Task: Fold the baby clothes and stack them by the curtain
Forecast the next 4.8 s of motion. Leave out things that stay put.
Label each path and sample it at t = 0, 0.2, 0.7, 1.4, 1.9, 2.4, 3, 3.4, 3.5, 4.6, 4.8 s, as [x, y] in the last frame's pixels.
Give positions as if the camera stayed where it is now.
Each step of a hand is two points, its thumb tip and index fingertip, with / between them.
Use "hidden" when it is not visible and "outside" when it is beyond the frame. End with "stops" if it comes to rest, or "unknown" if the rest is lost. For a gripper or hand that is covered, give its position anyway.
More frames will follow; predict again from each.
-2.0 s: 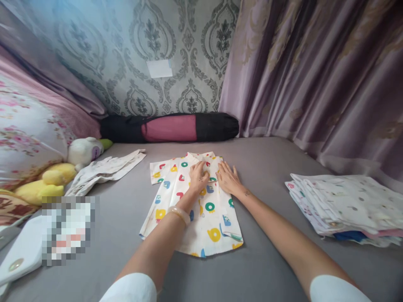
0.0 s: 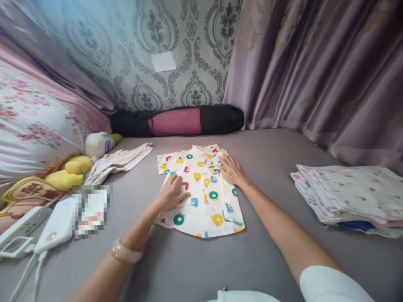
left hand: [188, 193]/[183, 178] [182, 197]/[174, 182] [181, 197]/[174, 184] [166, 191]/[164, 187] [165, 192]/[163, 192] [163, 192]/[162, 191] stops
right hand: [220, 166]/[219, 158] [220, 166]/[219, 159] [216, 197]/[217, 180] [205, 205]/[202, 189] [176, 195]/[178, 180] [177, 164]/[181, 157] [178, 159]/[181, 152] [183, 155]/[191, 150] [183, 156]/[191, 150] [164, 167]/[163, 168] [169, 161]/[167, 163]

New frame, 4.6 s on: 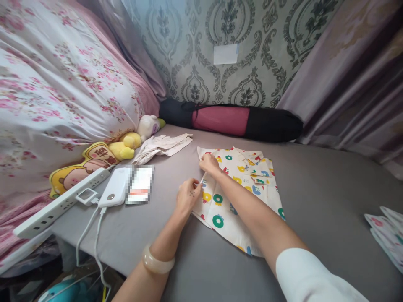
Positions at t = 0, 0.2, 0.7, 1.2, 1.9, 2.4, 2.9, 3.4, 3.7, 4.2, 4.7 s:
white baby shirt with colorful letters: [237, 198] [236, 196] [241, 197] [243, 196] [246, 196] [249, 196] stops
left hand: [201, 184]/[200, 185] [201, 185]/[201, 185] [207, 178]/[207, 183] [206, 180]/[206, 184] [208, 183]/[208, 185] [230, 210]/[230, 196] [232, 219]/[231, 201] [222, 197]/[225, 195] [221, 194]/[223, 193] stops
right hand: [203, 163]/[201, 163] [209, 158]/[206, 159] [227, 156]/[225, 149] [237, 162]/[236, 156] [246, 172]/[246, 165] [220, 168]/[224, 159] [220, 168]/[223, 160] [249, 161]/[249, 157] [249, 161]/[250, 155] [238, 162]/[234, 156] [228, 162]/[226, 164]

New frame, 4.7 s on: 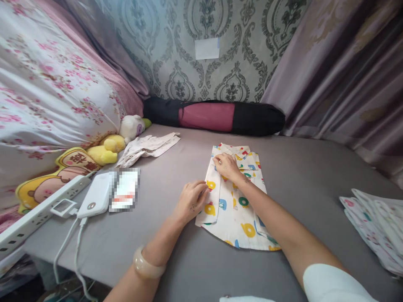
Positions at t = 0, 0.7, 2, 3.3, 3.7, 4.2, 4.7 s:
left hand: [208, 191]/[211, 190] [215, 206]/[219, 199] [213, 206]/[219, 199] [214, 205]/[219, 199] [214, 205]/[219, 199] [214, 206]/[218, 199] [218, 208]/[220, 197]
right hand: [216, 159]/[214, 160] [209, 155]/[214, 149] [211, 156]/[215, 150] [234, 155]/[238, 150] [234, 155]/[240, 151] [220, 161]/[226, 154] [230, 164]/[233, 156]

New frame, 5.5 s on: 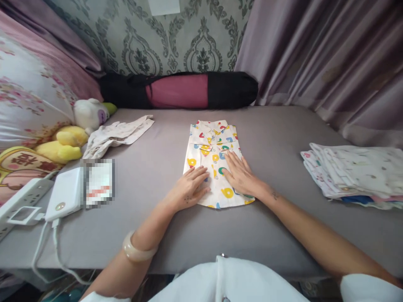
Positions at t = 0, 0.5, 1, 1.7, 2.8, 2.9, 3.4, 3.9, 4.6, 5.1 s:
white baby shirt with colorful letters: [217, 163] [217, 164] [217, 163] [218, 161] [218, 153] stops
left hand: [209, 190]/[211, 175] [205, 186]/[206, 175] [187, 176]/[183, 177] [193, 179]/[191, 184] [193, 167]/[191, 163] [200, 172]/[198, 162] [212, 176]/[214, 160] [212, 178]/[210, 164] [210, 176]/[207, 163] [202, 171]/[195, 159]
right hand: [223, 169]/[224, 155] [229, 172]/[227, 160] [246, 173]/[251, 181] [249, 179]/[245, 189] [244, 167]/[237, 158] [236, 172]/[229, 160] [215, 181]/[212, 164] unknown

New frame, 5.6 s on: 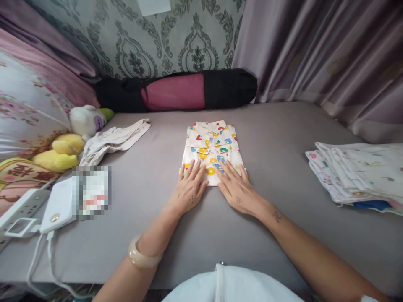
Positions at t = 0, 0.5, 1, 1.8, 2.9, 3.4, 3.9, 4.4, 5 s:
white baby shirt with colorful letters: [212, 155] [213, 155] [212, 155] [213, 153] [215, 168] [217, 159] [215, 153] stops
left hand: [206, 182]/[204, 167] [210, 186]/[211, 177] [210, 183]/[213, 182] [196, 179]/[205, 171] [182, 193]/[188, 189] [185, 156]/[182, 164] [187, 143]/[189, 147] [189, 143]/[189, 145] [197, 146]/[194, 139]
right hand: [221, 184]/[215, 169] [217, 190]/[210, 174] [219, 187]/[212, 172] [239, 179]/[224, 166] [262, 193]/[241, 186] [245, 155]/[245, 161] [238, 142]/[237, 145] [239, 140]/[237, 142] [231, 142]/[230, 137]

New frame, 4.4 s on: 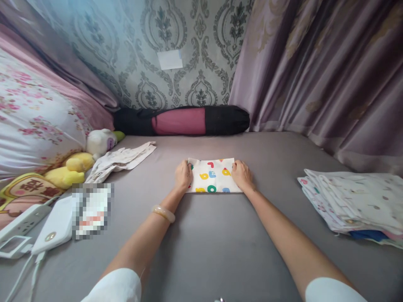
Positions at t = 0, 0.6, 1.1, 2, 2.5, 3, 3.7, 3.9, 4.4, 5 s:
left hand: [189, 165]/[190, 166] [197, 168]/[194, 162] [209, 178]/[205, 169] unknown
right hand: [235, 164]/[233, 165] [228, 166]/[227, 161] [213, 177]/[212, 167] unknown

